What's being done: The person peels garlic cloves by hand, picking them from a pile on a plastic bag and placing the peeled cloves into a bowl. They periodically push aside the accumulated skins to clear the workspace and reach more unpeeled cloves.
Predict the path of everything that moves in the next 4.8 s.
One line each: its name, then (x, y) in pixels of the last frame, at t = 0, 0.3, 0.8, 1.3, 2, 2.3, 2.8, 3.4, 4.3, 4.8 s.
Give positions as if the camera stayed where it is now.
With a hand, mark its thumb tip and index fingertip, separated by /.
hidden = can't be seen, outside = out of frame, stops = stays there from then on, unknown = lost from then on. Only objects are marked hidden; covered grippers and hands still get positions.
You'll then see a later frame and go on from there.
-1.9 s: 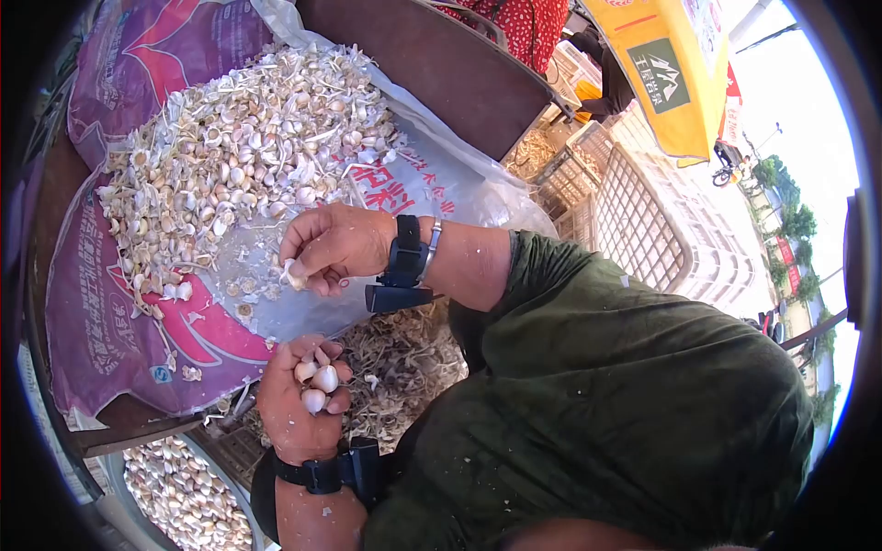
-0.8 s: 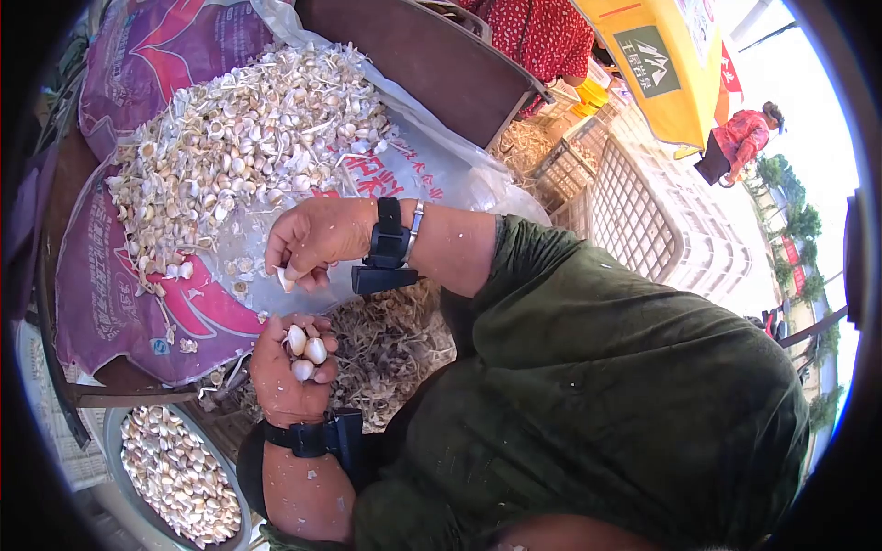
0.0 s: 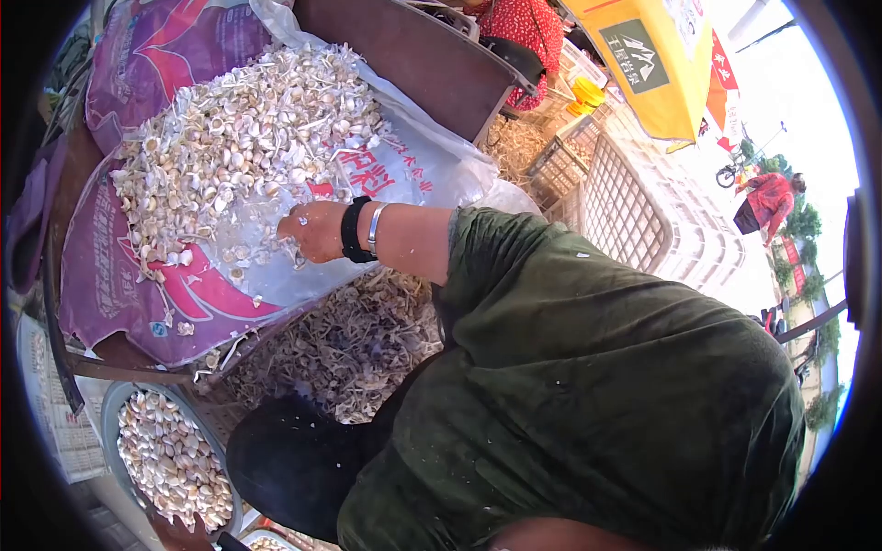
left hand: (166, 507)/(151, 500) (148, 500)/(155, 459) (240, 296)/(256, 289) (236, 297)/(251, 291) (257, 288)/(279, 291) (253, 287)/(276, 288) (250, 284)/(273, 286) (253, 286)/(268, 287) (251, 282)/(263, 284) (257, 280)/(266, 274)
right hand: (302, 246)/(286, 237) (294, 245)/(286, 231) (350, 296)/(338, 297) (303, 254)/(298, 246) (295, 238)/(291, 235) (265, 238)/(263, 235) (276, 246)/(266, 241) (277, 191)/(275, 192) (305, 180)/(298, 178) (268, 245)/(252, 249)

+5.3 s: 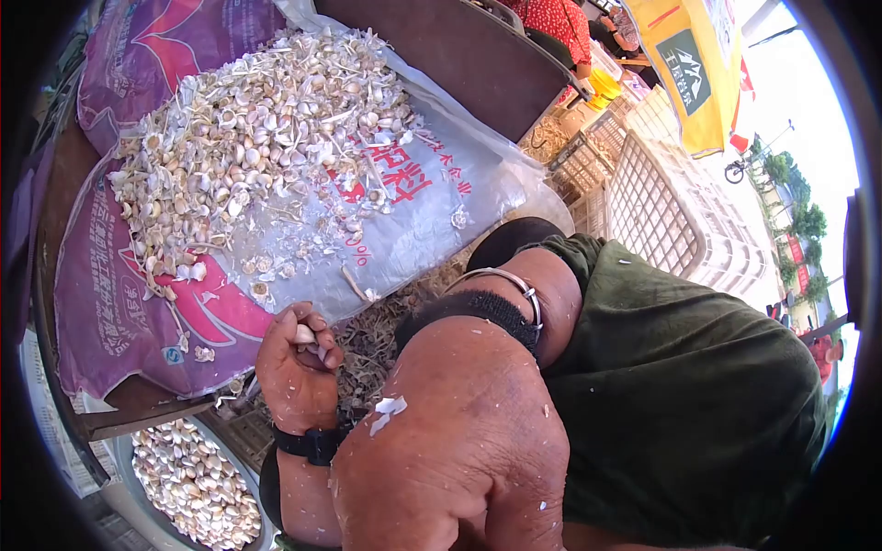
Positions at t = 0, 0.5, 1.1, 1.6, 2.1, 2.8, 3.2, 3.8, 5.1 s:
handful of garlic cloves: (309, 340) (320, 332) (325, 340) (309, 338) (332, 345) (360, 425) (467, 439) (418, 430) (183, 511)
garlic clove: hidden hidden (325, 357) (311, 350) (333, 354) (368, 440) (470, 450) (420, 437) hidden
garlic clove with loose white skin: hidden hidden hidden (280, 230) (318, 292) (416, 353) (455, 369) (418, 375) hidden
left hand: (289, 316)/(304, 308) (303, 310)/(317, 301) (305, 304)/(325, 307) (291, 303)/(306, 296) (317, 304)/(320, 298) (308, 390)/(349, 394) (453, 399)/(460, 388) (390, 392)/(407, 385) (163, 498)/(172, 495)
right hand: outside (477, 477)/(449, 481) (334, 155)/(329, 154) (286, 241)/(298, 244) (343, 294)/(323, 282) (444, 367)/(421, 362) (483, 380)/(455, 371) (444, 386)/(431, 374) (398, 280)/(382, 275)

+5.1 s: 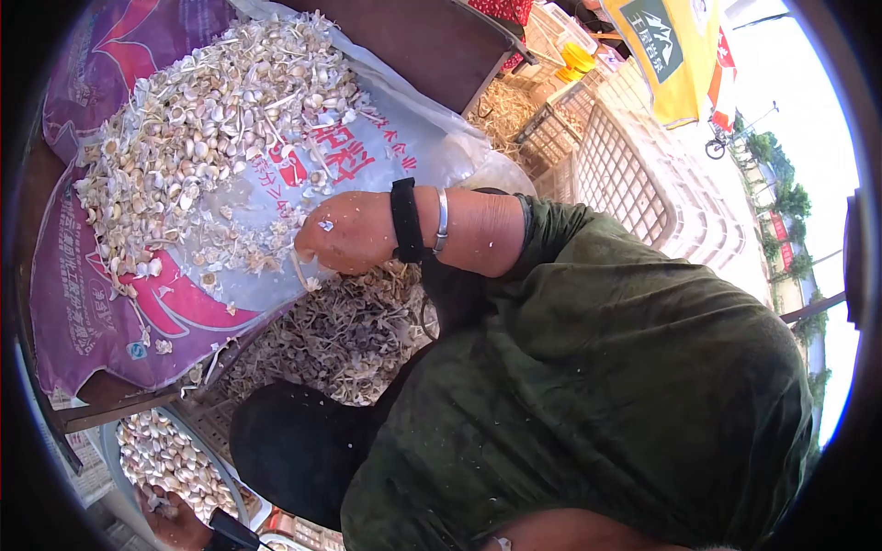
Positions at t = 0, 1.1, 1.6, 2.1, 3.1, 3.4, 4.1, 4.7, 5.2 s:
handful of garlic cloves: hidden hidden (288, 271) (267, 299) (259, 292) (263, 295) (261, 291) (246, 286) (259, 316)
garlic clove: hidden hidden hidden hidden hidden hidden hidden (240, 239) (258, 283)
left hand: (141, 490)/(148, 486) (277, 339)/(286, 330) (262, 270)/(296, 272) (242, 271)/(262, 274) (244, 279)/(254, 276) (256, 287)/(259, 273) (252, 269)/(261, 263) (228, 261)/(242, 257) (241, 286)/(254, 288)
right hand: (328, 262)/(313, 257) (305, 247)/(298, 238) (291, 251)/(279, 245) (282, 169)/(278, 166) (263, 137)/(257, 129) (249, 198)/(230, 203) (256, 193)/(253, 190) (242, 230)/(236, 245) (269, 293)/(252, 289)

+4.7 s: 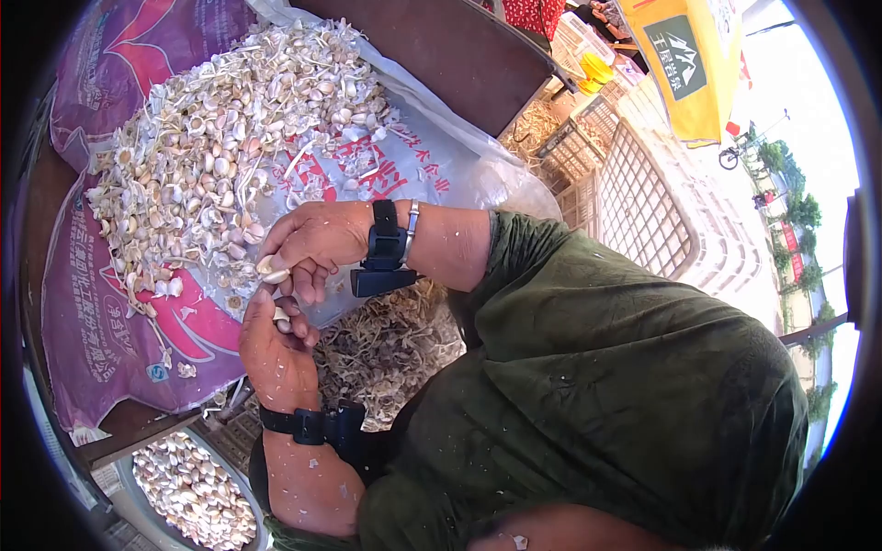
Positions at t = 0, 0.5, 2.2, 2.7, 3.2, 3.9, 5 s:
handful of garlic cloves: (281, 320) (296, 350) (382, 484) outside hidden hidden hidden
garlic clove: (273, 270) (294, 317) (378, 477) hidden hidden hidden hidden
pinkish garlic clove: hidden hidden hidden hidden hidden outside (273, 360)
left hand: (261, 293)/(275, 288) (277, 321)/(289, 321) (346, 465)/(377, 450) outside outside (229, 417)/(254, 406) (235, 347)/(267, 342)
right hand: (276, 262)/(268, 274) (306, 327)/(287, 322) (385, 483)/(358, 459) (332, 250)/(324, 251) (261, 239)/(263, 235) outside (277, 344)/(256, 332)

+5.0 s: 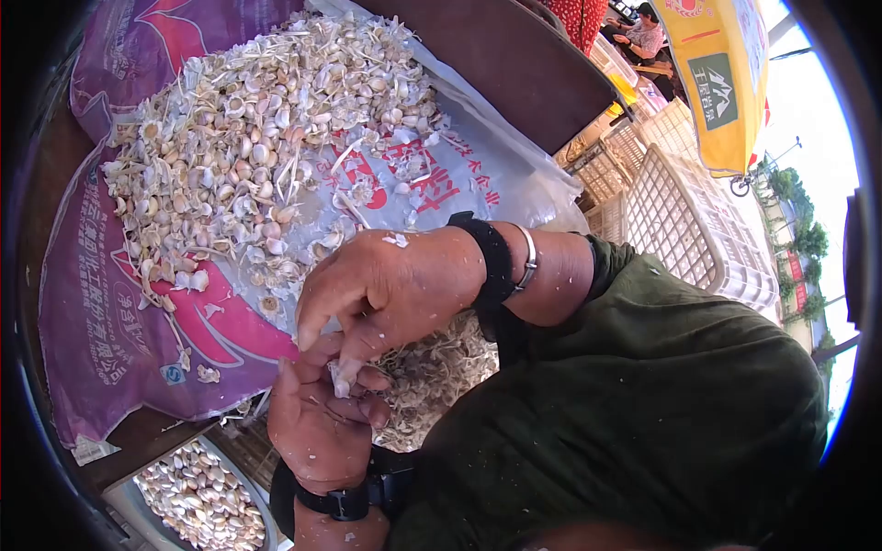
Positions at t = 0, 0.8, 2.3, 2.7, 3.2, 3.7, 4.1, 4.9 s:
pinkish garlic clove: (342, 377) (314, 368) hidden (319, 395) (325, 392) (331, 393) (334, 393) (331, 412)
garlic clove: hidden hidden outside (304, 407) (311, 402) (316, 402) (320, 403) (309, 430)
pinkish garlic clove: hidden hidden hidden hidden (267, 240) outside (395, 548) (326, 443)
left hand: (289, 360)/(334, 357) (270, 346)/(303, 332) (288, 356)/(329, 343) (280, 364)/(314, 361) (292, 360)/(319, 356) (297, 363)/(324, 361) (305, 357)/(332, 358) (274, 392)/(316, 363)
right hand: (350, 360)/(326, 345) (289, 265)/(273, 259) (443, 546)/(414, 548) (286, 238)/(271, 235) (272, 250)/(264, 251) outside outside (284, 280)/(279, 266)

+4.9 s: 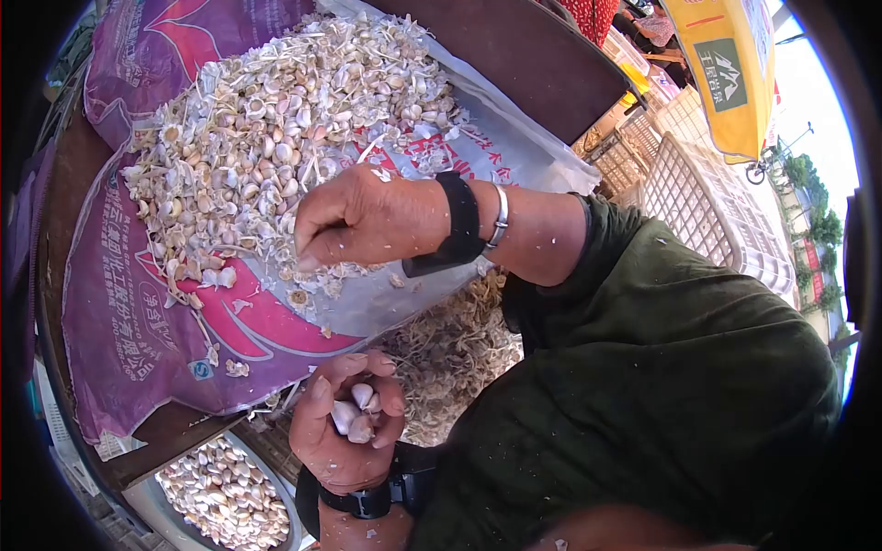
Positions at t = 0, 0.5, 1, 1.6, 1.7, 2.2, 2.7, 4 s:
garlic clove: (343, 416) (335, 406) (345, 403) (358, 398) (357, 397) (356, 392) (338, 388) (228, 536)
pinkish garlic clove: (360, 428) (351, 415) hidden hidden hidden (374, 396) (357, 389) (228, 521)
white garlic clove: hidden hidden (438, 510) (387, 417) (381, 405) (362, 361) (339, 358) hidden
left hand: (309, 379)/(350, 349) (311, 367)/(346, 354) (336, 369)/(360, 350) (333, 365)/(374, 352) (337, 357)/(378, 342) (327, 350)/(367, 332) (313, 344)/(339, 326) (201, 527)/(206, 504)
right hand: (318, 270)/(312, 257) (303, 196)/(300, 190) (459, 499)/(403, 492) outside/(576, 543) outside/(588, 523) (325, 199)/(318, 195) (312, 198)/(308, 196) (416, 243)/(401, 220)

